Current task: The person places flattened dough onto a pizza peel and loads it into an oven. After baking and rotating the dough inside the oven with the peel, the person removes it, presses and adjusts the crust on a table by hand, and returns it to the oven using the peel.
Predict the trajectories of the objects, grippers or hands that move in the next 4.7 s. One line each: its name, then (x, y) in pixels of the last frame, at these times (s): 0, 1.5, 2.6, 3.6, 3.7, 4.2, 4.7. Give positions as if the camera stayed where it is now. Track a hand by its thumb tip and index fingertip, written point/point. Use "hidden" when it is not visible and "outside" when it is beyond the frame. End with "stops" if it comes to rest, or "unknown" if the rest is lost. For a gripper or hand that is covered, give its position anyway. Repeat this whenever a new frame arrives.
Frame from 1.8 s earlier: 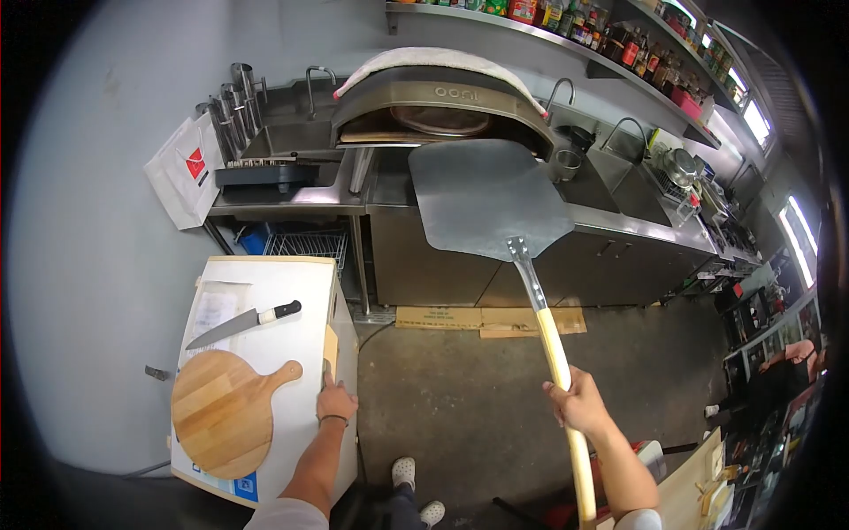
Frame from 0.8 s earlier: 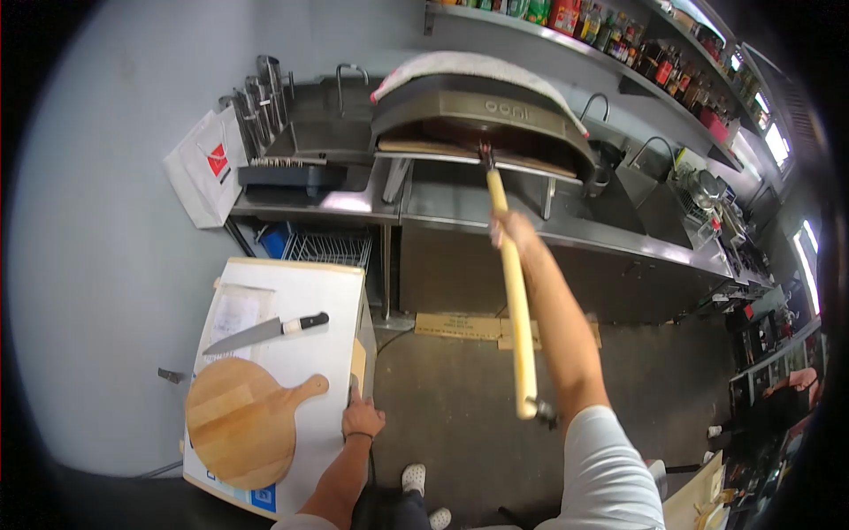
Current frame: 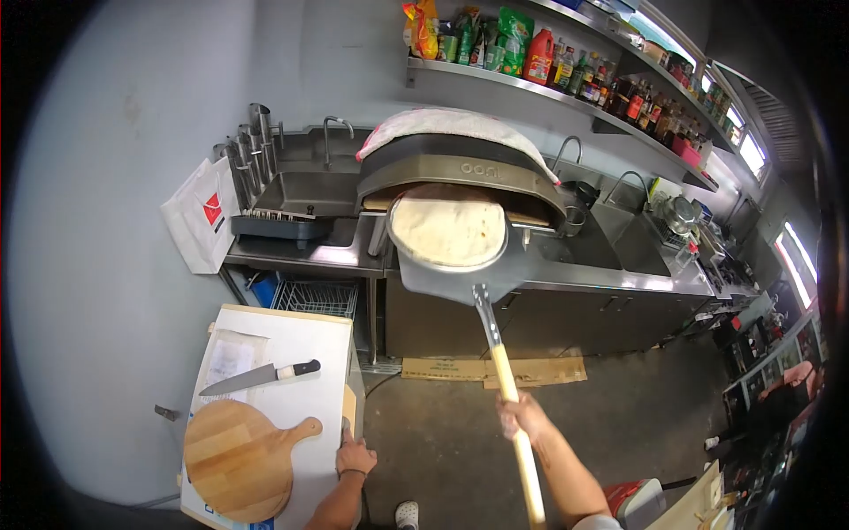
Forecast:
metal pizza peel with wooden handle: (495, 342) (454, 337) (440, 294) (442, 300) (452, 313) (503, 317) (579, 368)
round flat pizza dough: (448, 228) (466, 219) (469, 209) (463, 190) stops
round metal mesh pizza screen: (448, 232) (466, 222) (469, 213) (463, 195) stops
right hand: (498, 408)/(500, 401) (433, 395)/(436, 395) (388, 318)/(394, 323) (393, 321)/(394, 330) (407, 342)/(409, 350) (485, 352)/(485, 360) (587, 432)/(590, 435)

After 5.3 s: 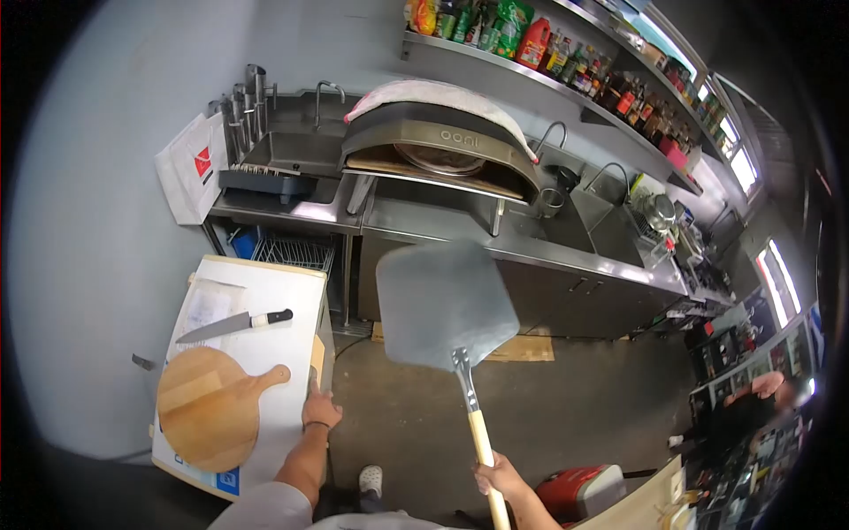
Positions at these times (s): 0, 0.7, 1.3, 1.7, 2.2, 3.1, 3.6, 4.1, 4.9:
metal pizza peel with wooden handle: (474, 408) (411, 505) (433, 494) (424, 495) (417, 496) (422, 491) (422, 491) (420, 489) (464, 439)
right hand: (473, 472)/(475, 466) (424, 524)/(432, 523) (437, 517)/(447, 518) (431, 518)/(439, 519) (425, 519)/(434, 520) (429, 513)/(437, 514) (428, 511)/(437, 514) (423, 514)/(431, 516) (461, 497)/(464, 497)

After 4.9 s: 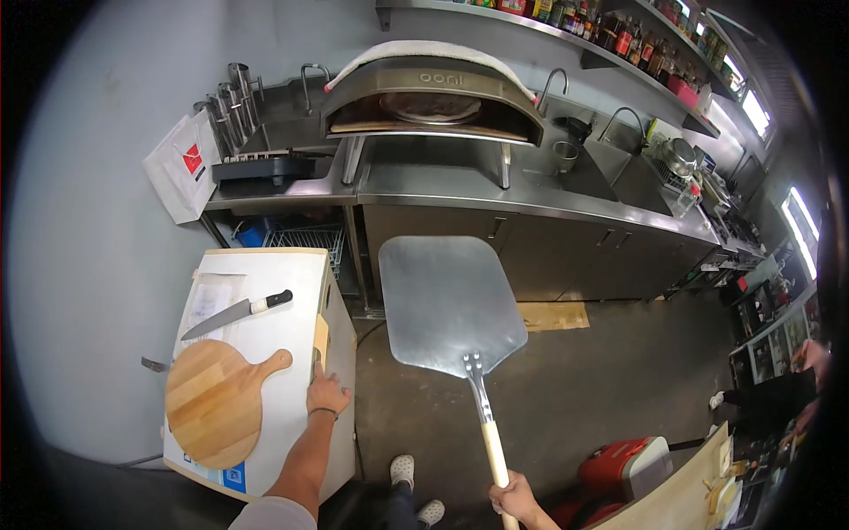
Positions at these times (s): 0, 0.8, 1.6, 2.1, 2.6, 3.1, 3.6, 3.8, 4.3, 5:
metal pizza peel with wooden handle: (487, 419) (510, 299) (446, 162) (452, 198) (461, 191) (380, 151) (442, 246) (464, 246) (488, 396) (470, 506)
round metal mesh pizza screen: (430, 110) (430, 110) (420, 107) (422, 119) (432, 128) (442, 106) (431, 111) stops
left hand: (346, 390)/(334, 380) (346, 390)/(333, 380) (345, 390)/(333, 381) (345, 390)/(335, 381) (346, 391)/(333, 380) (346, 390)/(335, 379) (345, 391)/(335, 381) (344, 391)/(334, 382) (344, 390)/(335, 381) (423, 500)/(413, 451)
right hand: (485, 489)/(489, 488) (514, 396)/(523, 402) (455, 214)/(453, 218) (455, 276)/(459, 275) (466, 273)/(470, 277) (335, 197)/(339, 208) (438, 332)/(440, 332) (477, 326)/(472, 330) (494, 476)/(496, 471) outside

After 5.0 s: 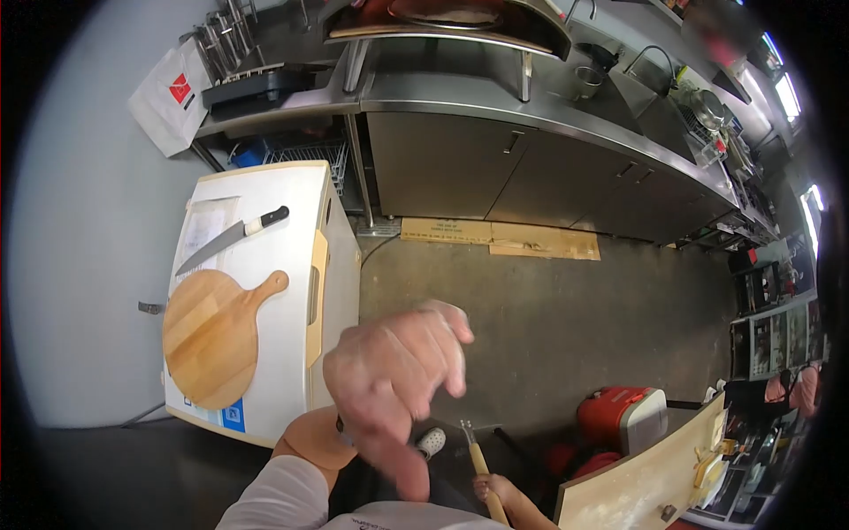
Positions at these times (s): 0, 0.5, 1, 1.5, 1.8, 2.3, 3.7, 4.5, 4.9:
metal pizza peel with wooden handle: (472, 443) (467, 415) (474, 408) (473, 372) (470, 369) (471, 376) (541, 239) (532, 122) (464, 48)
left hand: (431, 479)/(418, 405) (463, 328)/(434, 294) (342, 300)/(337, 278) (343, 300)/(338, 283) stops
right hand: (474, 480)/(481, 481) (469, 458)/(476, 460) (476, 459)/(478, 458) (476, 440)/(478, 435) (476, 441)/(478, 436) (475, 445)/(478, 440) (539, 354)/(547, 343) (562, 224)/(556, 213) (463, 95)/(469, 98)

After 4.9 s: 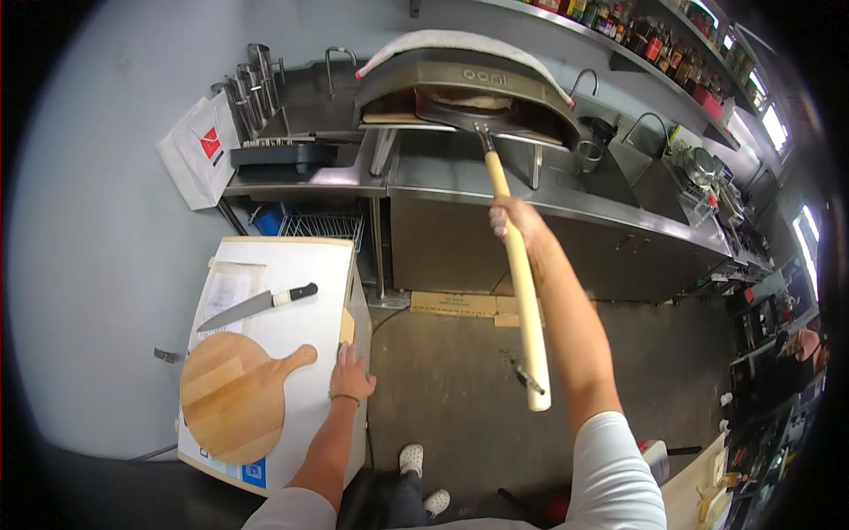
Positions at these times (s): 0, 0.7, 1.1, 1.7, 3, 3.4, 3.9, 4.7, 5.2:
metal pizza peel with wooden handle: (490, 151) (539, 325) (612, 506) outside outside stops
round flat pizza dough: (471, 101) (508, 161) (675, 344) (666, 529) (650, 524) outside outside outside outside
round metal mesh pizza screen: (471, 105) (507, 170) (659, 343) (657, 523) (629, 528) stops
left hand: (369, 375)/(360, 360) (373, 379)/(366, 362) (381, 385)/(377, 368) (576, 474)/(575, 467) (661, 514)/(668, 508) (655, 519)/(660, 510) (656, 521)/(660, 518) (695, 525)/(698, 526) outside
right hand: (490, 202)/(495, 205) (528, 424)/(531, 412) outside outside (659, 523)/(664, 522) (653, 525)/(652, 527) outside outside outside

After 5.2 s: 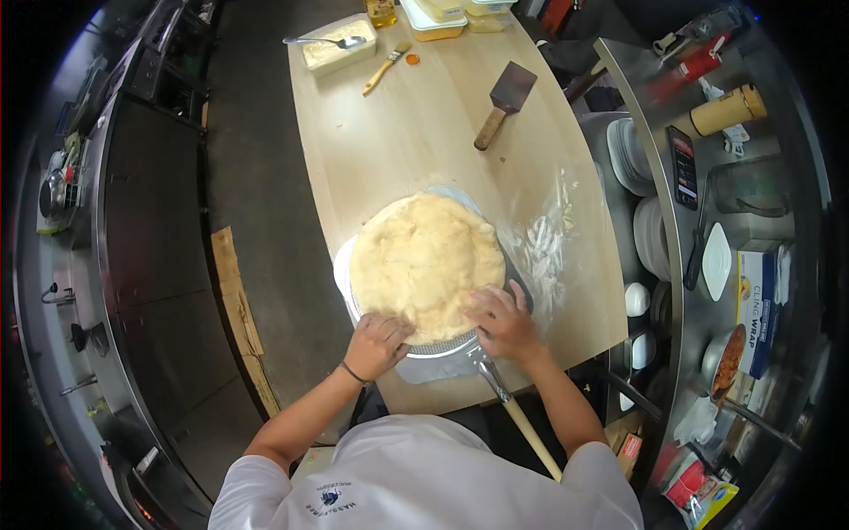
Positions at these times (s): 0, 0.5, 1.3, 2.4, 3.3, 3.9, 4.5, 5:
metal pizza peel with wooden handle: (508, 399) (508, 399) (508, 399) (508, 399) (508, 399) (508, 399) (502, 413) (363, 515)
round flat pizza dough: (426, 268) (426, 269) (426, 271) (428, 280) (429, 289) (420, 291) (390, 306) (218, 470)
round metal mesh pizza screen: (427, 282) (427, 282) (427, 282) (427, 282) (427, 282) (427, 282) (396, 277) (226, 418)
left hand: (406, 347)/(408, 324) (383, 223)/(377, 214) (440, 345)/(435, 304) (412, 239)/(405, 211) (463, 236)/(469, 217) (384, 354)/(384, 332) (400, 356)/(369, 321) (263, 505)/(232, 495)
right hand: (486, 319)/(477, 300) (474, 229)/(488, 216) (455, 333)/(463, 286) (477, 247)/(484, 228) (480, 252)/(500, 225) (517, 409)/(532, 397) (509, 423)/(515, 420) (417, 502)/(419, 501)

